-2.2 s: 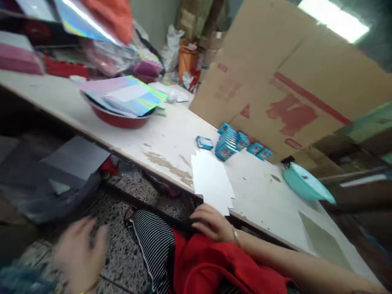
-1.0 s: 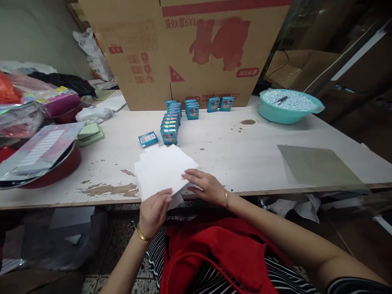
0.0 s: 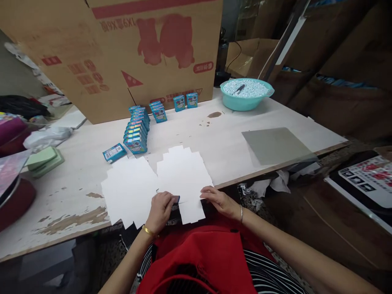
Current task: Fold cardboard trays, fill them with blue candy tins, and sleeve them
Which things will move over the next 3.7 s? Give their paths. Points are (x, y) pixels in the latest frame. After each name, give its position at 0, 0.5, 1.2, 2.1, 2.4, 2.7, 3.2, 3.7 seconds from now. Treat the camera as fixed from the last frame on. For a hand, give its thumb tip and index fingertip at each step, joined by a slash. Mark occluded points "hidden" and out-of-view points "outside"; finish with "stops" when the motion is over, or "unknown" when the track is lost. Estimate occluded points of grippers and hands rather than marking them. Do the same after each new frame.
white and blue cardboard tray: (184, 180) (183, 173) (181, 169) (181, 167) stops
left hand: (174, 199)/(176, 202) (181, 194)/(184, 198) (194, 199)/(193, 188) unknown
right hand: (209, 198)/(200, 199) (201, 197)/(189, 193) (202, 193)/(188, 186) (191, 199)/(187, 183) (189, 199)/(185, 182) (191, 198)/(186, 184) (189, 191)/(187, 191) (191, 191)/(186, 186)

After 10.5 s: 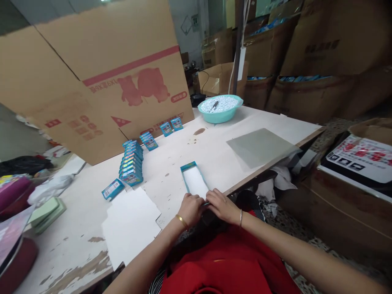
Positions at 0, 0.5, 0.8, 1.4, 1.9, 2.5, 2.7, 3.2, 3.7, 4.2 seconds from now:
white and blue cardboard tray: (195, 181) (196, 183) (201, 194) (187, 200) (180, 200) (180, 209) (187, 213) (185, 217) stops
bunch of three blue candy tins: (130, 174) (130, 174) (130, 174) (130, 179) (133, 168) (166, 174) (164, 170) stops
blue candy tin: (113, 189) (113, 189) (113, 189) (113, 189) (113, 189) (113, 189) (113, 189) (127, 172) (166, 133) (167, 132)
left hand: (208, 206)/(203, 210) (209, 210)/(206, 207) (163, 192)/(156, 170) (130, 186)/(129, 169) (135, 173)/(123, 155) (167, 179)/(164, 157) (129, 174)/(124, 164) (127, 175)/(126, 170) (170, 126)/(162, 132) (166, 135)/(163, 123)
right hand: (207, 205)/(207, 206) (211, 211)/(202, 187) (197, 192)/(199, 177) (180, 191)/(177, 178) (179, 190)/(174, 176) (180, 189)/(176, 177) (180, 191)/(176, 180) (176, 174)/(175, 168) (177, 132)/(180, 125) (176, 127)/(178, 124)

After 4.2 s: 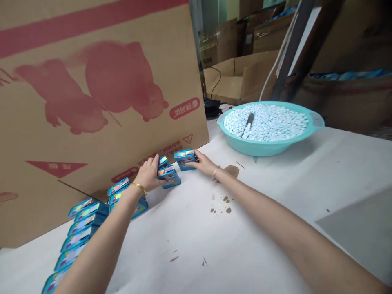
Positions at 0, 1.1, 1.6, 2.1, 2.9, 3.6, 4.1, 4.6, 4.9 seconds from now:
blue candy tin: (169, 176) (176, 178) (176, 178) (182, 237) outside outside stops
blue candy tin: (162, 163) (174, 170) (174, 170) (177, 219) outside outside stops
blue candy tin: (186, 159) (180, 189) (181, 188) (187, 253) hidden outside stops
clear plastic sleeve: (364, 249) (364, 249) (364, 249) (364, 249) (364, 249) outside (373, 227) outside outside
left hand: (168, 182)/(161, 156) (177, 202)/(170, 166) (178, 200)/(170, 166) unknown
right hand: (188, 164)/(189, 157) (179, 198)/(182, 165) (178, 200)/(182, 177) outside unknown

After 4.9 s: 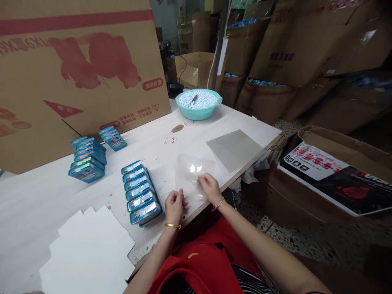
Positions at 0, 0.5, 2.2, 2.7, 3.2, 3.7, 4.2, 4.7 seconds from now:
white and blue cardboard tray: (154, 192) (154, 192) (154, 192) (157, 204) (161, 222) (167, 248) (172, 231) (172, 230)
bunch of three blue candy tins: (135, 176) (135, 176) (135, 176) (141, 186) (150, 199) (161, 216) (165, 201) (163, 202)
blue candy tin: (141, 201) (141, 201) (141, 201) (142, 215) (143, 237) (145, 270) (153, 244) (152, 245)
blue candy tin: (139, 191) (139, 191) (139, 191) (142, 204) (145, 223) (150, 250) (158, 227) (156, 229)
blue candy tin: (145, 212) (145, 212) (145, 212) (143, 229) (141, 254) outside (146, 264) (145, 265)
clear plastic sleeve: (195, 174) (204, 169) (194, 172) (185, 177) (180, 176) (176, 172) (180, 170) (179, 168)
left hand: (183, 188)/(182, 198) (197, 185)/(192, 194) (111, 188)/(124, 187) unknown
right hand: (199, 176)/(200, 184) (199, 183)/(194, 177) (176, 186)/(171, 185) (169, 197)/(163, 195) (169, 204)/(161, 194) (174, 194)/(172, 198) (180, 188)/(175, 189) (185, 190)/(184, 193)

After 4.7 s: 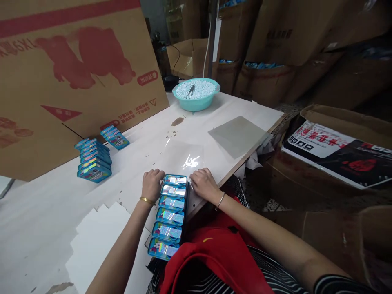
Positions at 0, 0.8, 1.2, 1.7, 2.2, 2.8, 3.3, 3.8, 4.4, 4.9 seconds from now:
white and blue cardboard tray: (184, 214) (184, 214) (184, 214) (184, 214) (184, 214) (182, 219) (186, 225) (184, 204) (175, 191) (170, 181)
bunch of three blue candy tins: (173, 191) (173, 191) (173, 191) (173, 191) (173, 191) (171, 192) (171, 199) (165, 182) (158, 165) (157, 158)
blue candy tin: (167, 232) (167, 232) (167, 232) (167, 232) (167, 232) (167, 234) (173, 245) (174, 214) (166, 188) (173, 171)
blue candy tin: (170, 216) (170, 216) (170, 216) (170, 216) (170, 216) (168, 218) (172, 227) (170, 202) (163, 179) (167, 165)
blue candy tin: (164, 250) (164, 250) (164, 250) (164, 250) (164, 250) (162, 252) (169, 266) (177, 228) (170, 197) (180, 178)
clear plastic sleeve: (184, 160) (176, 159) (174, 157) (176, 157) (172, 165) (175, 170) (166, 202) (168, 192) (163, 175) (165, 166)
left hand: (165, 178)/(165, 180) (165, 177)/(163, 185) (163, 177)/(161, 185) (161, 186)/(160, 187) (159, 191)/(160, 193) (160, 199)/(160, 205) (159, 251)/(161, 255) (162, 228)/(164, 222) (170, 208)/(167, 205) (178, 191)/(180, 192)
right hand: (192, 180)/(192, 182) (187, 179)/(188, 184) (185, 180)/(186, 185) (186, 187)/(188, 188) (191, 184)/(192, 184) (187, 204)/(190, 205) (195, 235)/(200, 234) (196, 209)/(195, 207) (179, 202)/(176, 190) (189, 178)/(189, 177)

